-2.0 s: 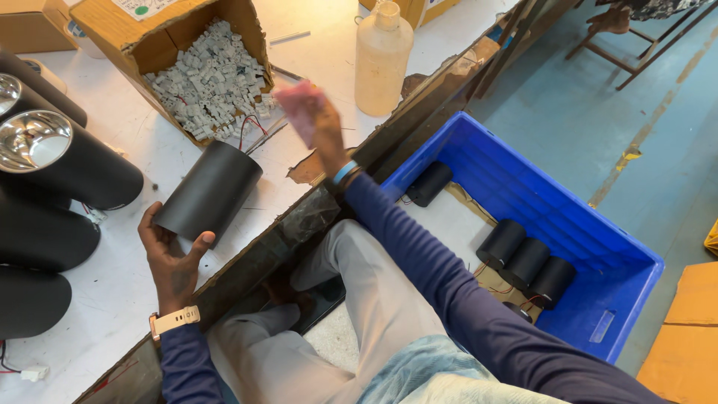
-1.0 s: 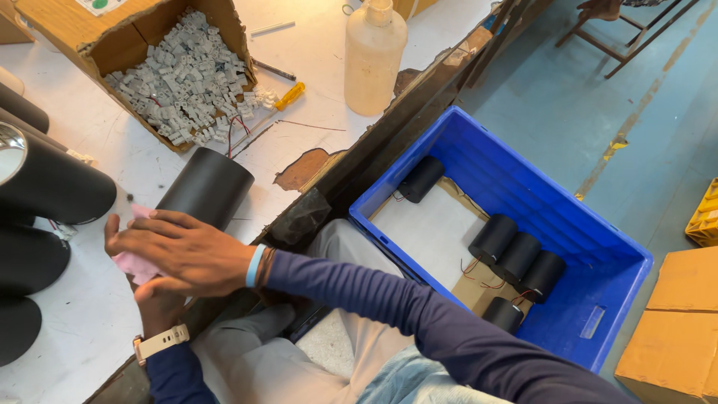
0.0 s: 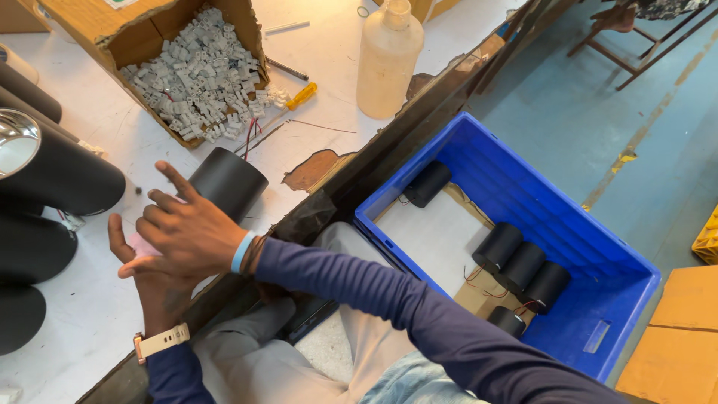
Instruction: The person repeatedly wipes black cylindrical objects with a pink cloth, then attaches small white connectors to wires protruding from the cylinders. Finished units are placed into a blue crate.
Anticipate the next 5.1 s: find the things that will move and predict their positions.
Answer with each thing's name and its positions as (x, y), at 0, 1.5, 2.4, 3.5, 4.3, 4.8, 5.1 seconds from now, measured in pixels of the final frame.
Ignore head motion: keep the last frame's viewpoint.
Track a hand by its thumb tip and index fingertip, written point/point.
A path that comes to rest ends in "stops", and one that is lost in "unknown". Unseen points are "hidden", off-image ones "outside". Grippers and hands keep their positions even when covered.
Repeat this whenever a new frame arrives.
black cylindrical lamp with wires: (212, 202) (227, 200) (217, 199) (215, 202) (206, 211) (203, 212) (205, 203)
pink cloth: (146, 240) (152, 235) (147, 238) (212, 171) (198, 188) (212, 164) (134, 245)
left hand: (223, 251)/(126, 210) (216, 248)/(137, 213) (217, 247)/(139, 215) (220, 242)/(142, 210) (218, 250)/(131, 219) (226, 256)/(118, 228) (221, 255)/(103, 235)
right hand: (135, 261)/(157, 224) (152, 245)/(168, 217) (150, 244)/(155, 217) (205, 159)/(224, 152) (181, 183)/(196, 179) (205, 148)/(210, 150) (132, 255)/(149, 220)

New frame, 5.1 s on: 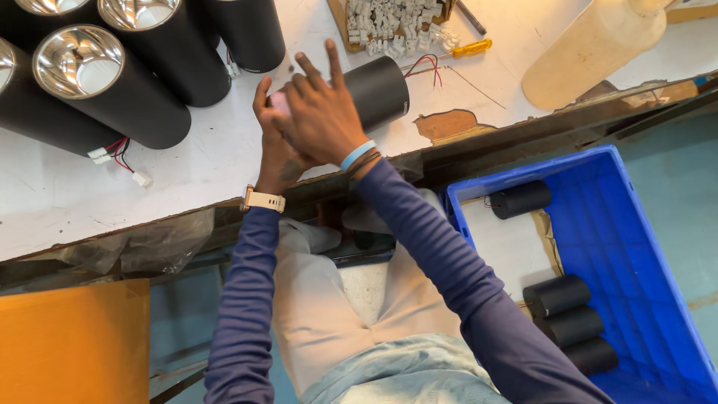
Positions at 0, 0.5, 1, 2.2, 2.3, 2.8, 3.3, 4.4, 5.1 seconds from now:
pink cloth: (280, 104) (314, 100) (347, 73) (297, 104) (304, 92) (333, 93) (385, 89) (338, 96) (367, 74)
left hand: (342, 153)/(267, 81) (337, 141)/(307, 99) (343, 165)/(304, 91) (342, 157)/(286, 83) (340, 156)/(293, 87) (348, 152)/(296, 86) (352, 168)/(303, 89) (347, 147)/(312, 104) (350, 151)/(310, 101)
right hand: (276, 112)/(300, 90) (314, 93)/(319, 74) (342, 58)/(350, 67) (294, 100)/(316, 95) (299, 93)/(312, 85) (327, 86)/(344, 71) (366, 62)/(382, 80) (337, 88)/(333, 51) (372, 65)/(369, 54)

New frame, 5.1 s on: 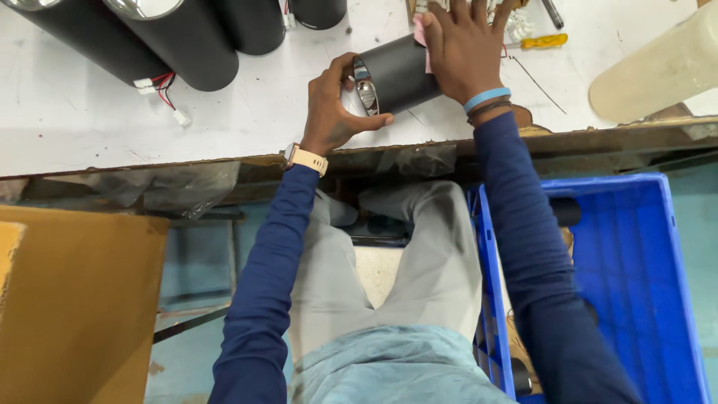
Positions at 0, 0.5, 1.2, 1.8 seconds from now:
black cylindrical lamp with wires: (406, 73) (420, 78) (400, 87) (383, 78)
pink cloth: (424, 39) (398, 64) (401, 53) (511, 75)
left hand: (390, 120)/(358, 59) (383, 133)/(365, 53) (381, 132)/(339, 44) (360, 80)/(413, 26)
right hand: (432, 29)/(430, 17) (401, 47)/(397, 45) (394, 36)/(398, 31) (510, 65)/(517, 54)

